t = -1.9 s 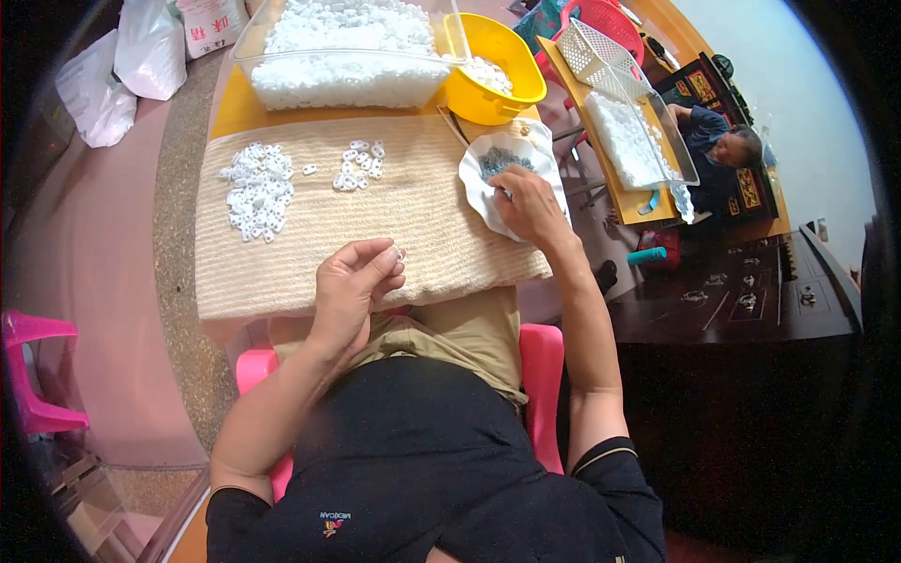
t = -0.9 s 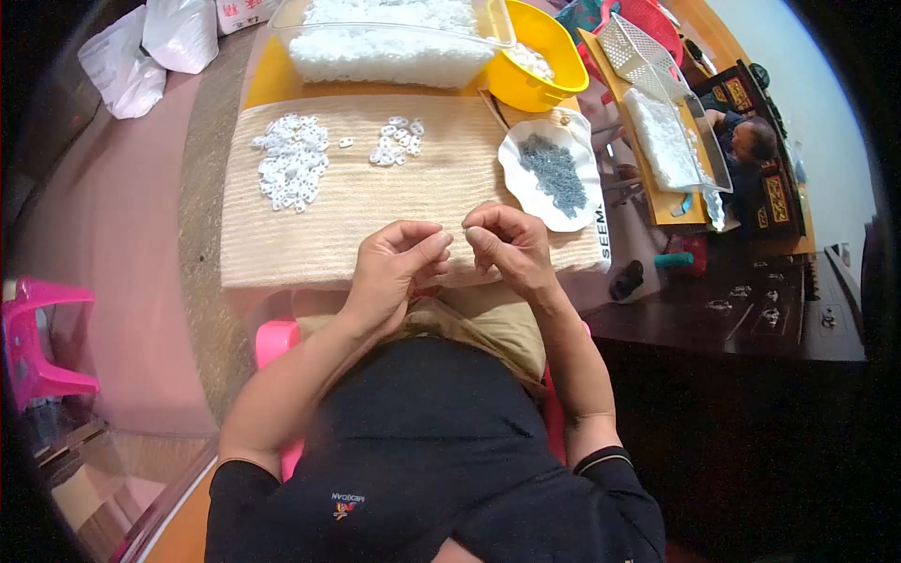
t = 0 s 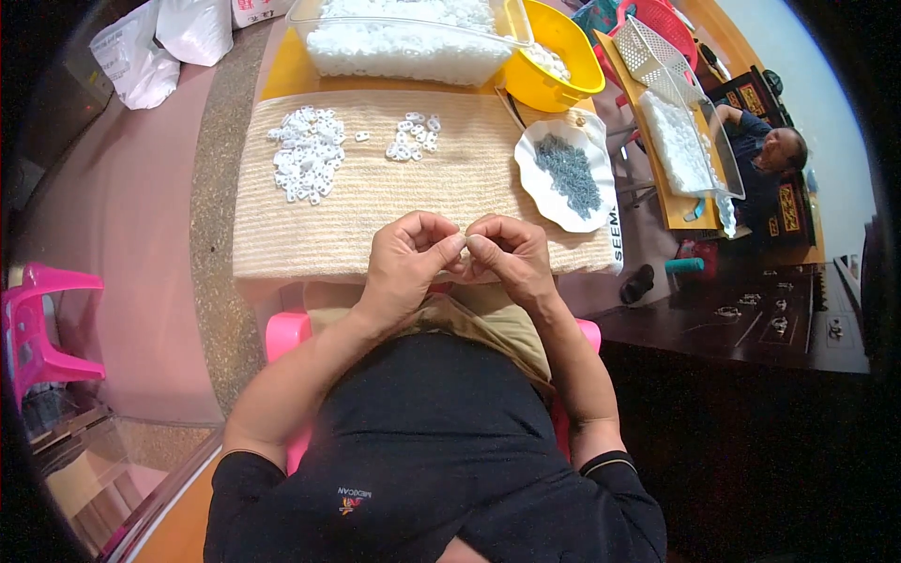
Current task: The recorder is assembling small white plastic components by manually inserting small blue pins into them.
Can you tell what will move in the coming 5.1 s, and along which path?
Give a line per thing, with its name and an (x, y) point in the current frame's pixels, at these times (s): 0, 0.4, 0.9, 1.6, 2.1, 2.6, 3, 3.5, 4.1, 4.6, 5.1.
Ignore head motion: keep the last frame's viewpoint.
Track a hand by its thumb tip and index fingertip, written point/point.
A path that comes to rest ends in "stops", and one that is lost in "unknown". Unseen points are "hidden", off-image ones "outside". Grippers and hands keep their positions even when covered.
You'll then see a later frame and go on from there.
small white plastic insert: hidden hidden hidden (462, 239) (465, 238) (460, 240) (459, 239) (459, 240) (457, 243) (459, 236) (445, 219)
left hand: (459, 236)/(457, 234) (459, 237)/(456, 234) (457, 235)/(454, 234) (459, 236)/(457, 236) (456, 236)/(462, 230) (454, 239)/(460, 232) (453, 238)/(457, 233) (453, 241)/(458, 232) (455, 243)/(457, 236) (457, 241)/(459, 233) (437, 224)/(438, 213)
right hand: (471, 240)/(469, 241) (472, 240)/(468, 239) (510, 213)/(508, 210) (473, 247)/(466, 235) (477, 237)/(472, 234) (473, 239)/(469, 235) (473, 242)/(471, 240) (471, 244)/(469, 241) (467, 244)/(464, 246) (468, 239)/(463, 244) (475, 182)/(472, 185)

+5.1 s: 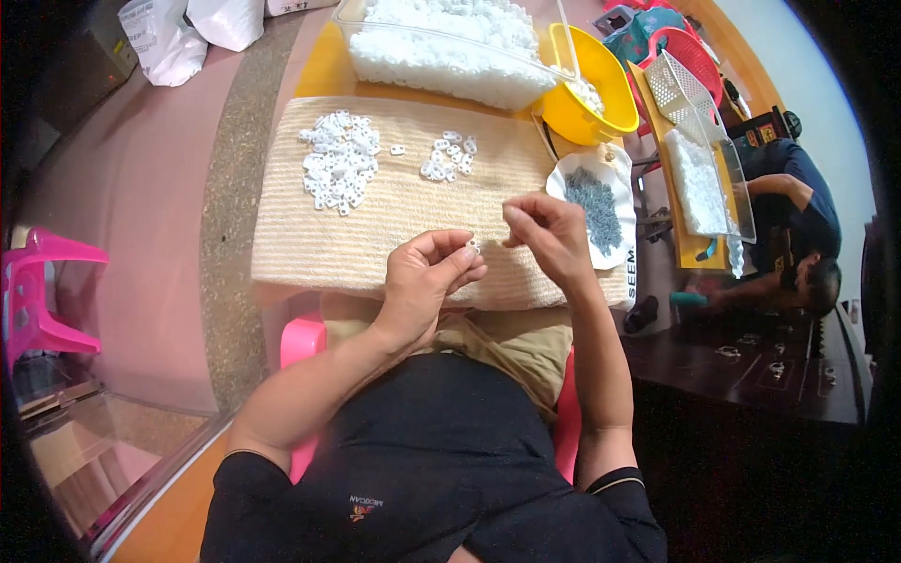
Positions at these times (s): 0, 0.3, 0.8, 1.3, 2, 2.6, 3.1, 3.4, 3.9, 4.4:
small white plastic insert: (474, 246) (468, 240) (464, 237) (458, 229) (461, 232) (466, 236) (468, 240) (470, 241) (471, 248) (473, 251)
white oval plastic shell: (470, 145) (471, 147) (471, 150) (468, 216) (472, 238) (475, 240) (478, 242) (479, 243) (489, 240) (489, 244)
left hand: (467, 250)/(468, 239) (464, 245)/(466, 235) (459, 242)/(460, 232) (452, 233)/(453, 223) (453, 238)/(453, 225) (459, 242)/(461, 230) (463, 247)/(464, 235) (463, 249)/(464, 237) (464, 253)/(466, 242) (466, 256)/(468, 245)
right hand: (507, 211)/(503, 213) (480, 149)/(485, 140) (476, 158)/(483, 154) (478, 219)/(472, 211) (484, 241)/(476, 229) (487, 245)/(477, 231) (484, 250)/(474, 233) (483, 253)/(474, 232) (493, 251)/(483, 229) (493, 253)/(483, 232)

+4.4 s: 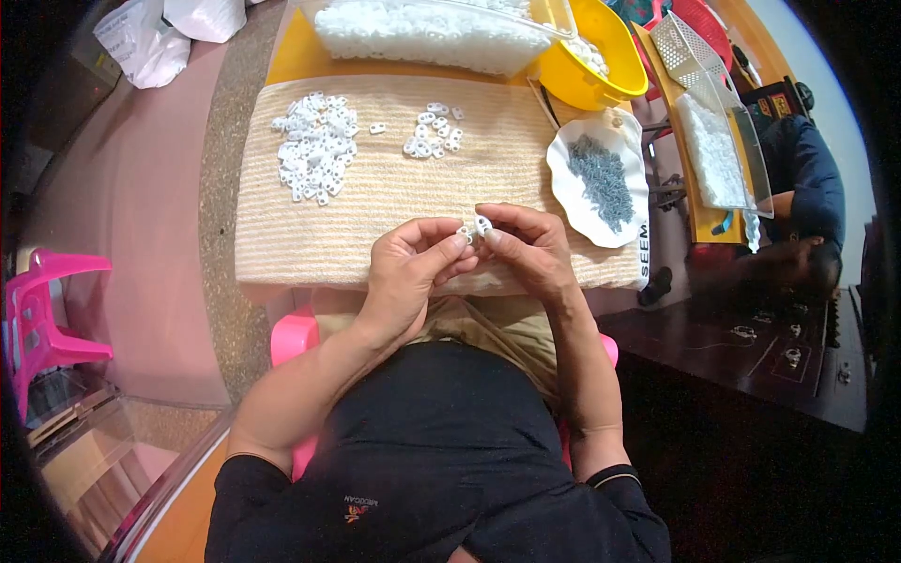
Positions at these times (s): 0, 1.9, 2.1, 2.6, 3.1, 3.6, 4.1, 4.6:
small white plastic insert: (466, 234) (473, 238) (473, 238) (474, 241) (479, 250) (480, 255) hidden hidden
white oval plastic shell: (483, 225) (481, 237) (482, 236) (483, 241) (484, 252) (484, 257) (479, 240) (648, 132)
left hand: (457, 240)/(460, 227) (465, 244)/(471, 230) (466, 243)/(472, 228) (467, 244)/(468, 231) (470, 257)/(471, 240) (473, 257)/(470, 244) (465, 243)/(468, 230) (468, 243)/(473, 234)
right hand: (489, 234)/(477, 211) (485, 248)/(475, 223) (487, 248)/(476, 223) (486, 252)/(476, 229) (489, 267)/(479, 238) (485, 271)/(475, 244) (481, 257)/(476, 231) (634, 141)/(645, 118)

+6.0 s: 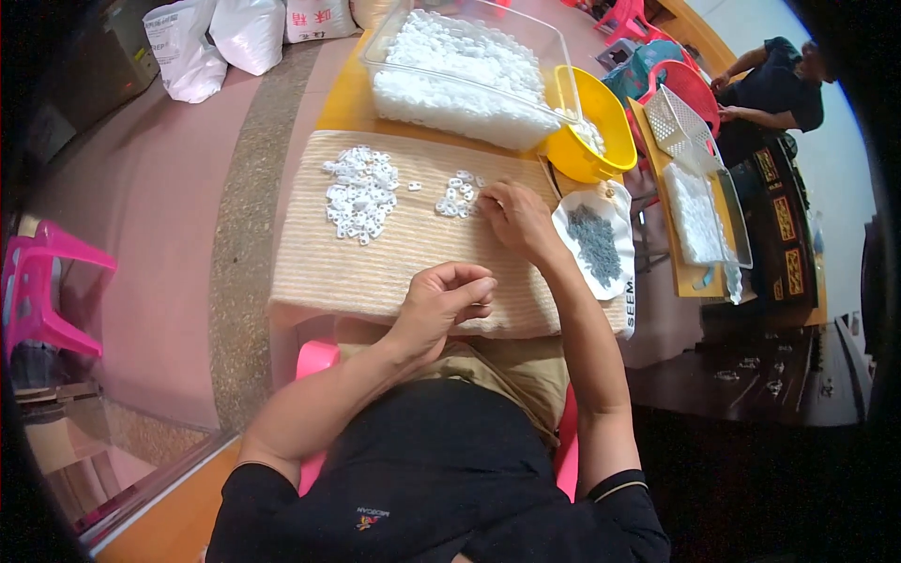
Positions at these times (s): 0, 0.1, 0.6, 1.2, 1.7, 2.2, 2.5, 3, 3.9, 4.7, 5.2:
small white plastic insert: hidden hidden hidden hidden hidden hidden hidden hidden (464, 211) (474, 263) hidden
right hand: (488, 202)/(487, 199) (489, 202)/(488, 199) (470, 189)/(466, 179) (463, 200)/(455, 192) (458, 208)/(464, 197) (468, 205)/(465, 196) (456, 210)/(448, 197) (457, 204)/(455, 199) (472, 220)/(474, 214) (481, 272)/(481, 264) (499, 292)/(501, 281)

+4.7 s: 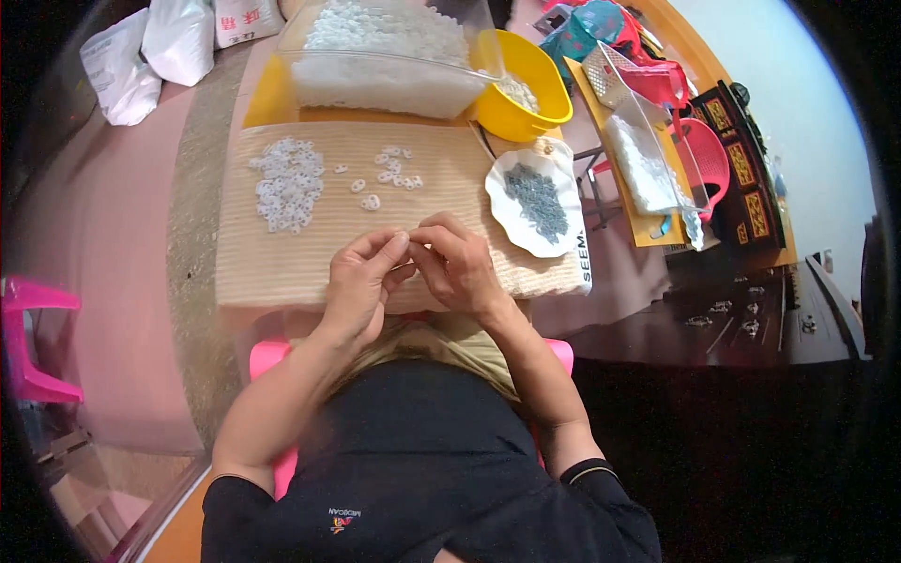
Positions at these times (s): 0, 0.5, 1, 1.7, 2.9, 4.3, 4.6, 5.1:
small white plastic insert: (408, 236) hidden hidden hidden (434, 267) hidden hidden hidden
left hand: (398, 237)/(402, 235) (407, 243)/(408, 239) (420, 255)/(416, 254) (427, 265)/(420, 263) (431, 270)/(432, 263) stops
right hand: (417, 245)/(415, 236) (438, 263)/(439, 252) (547, 231)/(545, 220) (537, 223)/(531, 219) (531, 225)/(533, 225) (457, 257)/(454, 254) (446, 262)/(445, 259) (447, 273)/(441, 271)

